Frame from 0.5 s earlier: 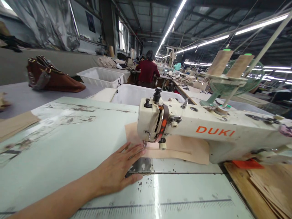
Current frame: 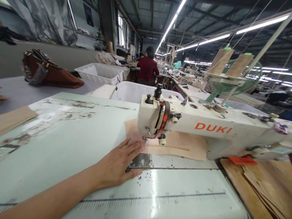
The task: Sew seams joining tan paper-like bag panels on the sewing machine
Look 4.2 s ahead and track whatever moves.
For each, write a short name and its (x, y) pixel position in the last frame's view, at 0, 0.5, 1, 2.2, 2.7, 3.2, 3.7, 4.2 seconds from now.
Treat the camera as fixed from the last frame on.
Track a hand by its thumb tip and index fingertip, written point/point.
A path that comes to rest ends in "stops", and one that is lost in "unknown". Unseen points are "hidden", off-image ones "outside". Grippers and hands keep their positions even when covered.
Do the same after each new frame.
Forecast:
tan bag panel with zipper: (172, 142) (171, 140) (174, 142) (170, 140) (179, 193) (186, 213) (184, 209) (179, 213)
left hand: (140, 172)/(146, 147) (136, 170)/(145, 151) (136, 167)/(145, 149) (139, 176)/(148, 159) unknown

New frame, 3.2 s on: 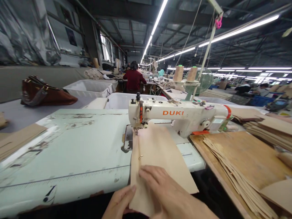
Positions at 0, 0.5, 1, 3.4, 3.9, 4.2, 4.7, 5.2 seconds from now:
tan bag panel with zipper: (160, 157) (158, 155) (155, 156) (153, 138) (152, 138) (154, 137) (157, 137) (155, 145)
right hand: (144, 197)/(138, 173) (150, 176)/(142, 179) (146, 178)/(144, 186) unknown

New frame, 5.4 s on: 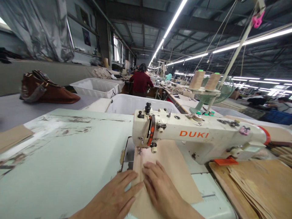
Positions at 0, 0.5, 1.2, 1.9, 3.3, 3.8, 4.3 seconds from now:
tan bag panel with zipper: (165, 167) (165, 159) (163, 156) (163, 154) (161, 164) (166, 181) (169, 172)
left hand: (130, 197)/(143, 186) (132, 184)/(145, 173) (133, 172)/(144, 165) (133, 168)/(145, 155) (131, 166)/(141, 159) (135, 170)/(140, 159) (132, 169)/(141, 152)
right hand: (148, 178)/(142, 169) (148, 172)/(141, 161) (148, 164)/(139, 162) (150, 160)/(140, 156) unknown

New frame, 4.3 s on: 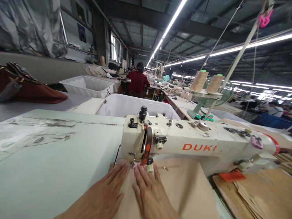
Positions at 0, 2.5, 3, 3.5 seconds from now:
left hand: (121, 191)/(134, 168) outside unknown
right hand: (133, 185)/(133, 167) outside unknown

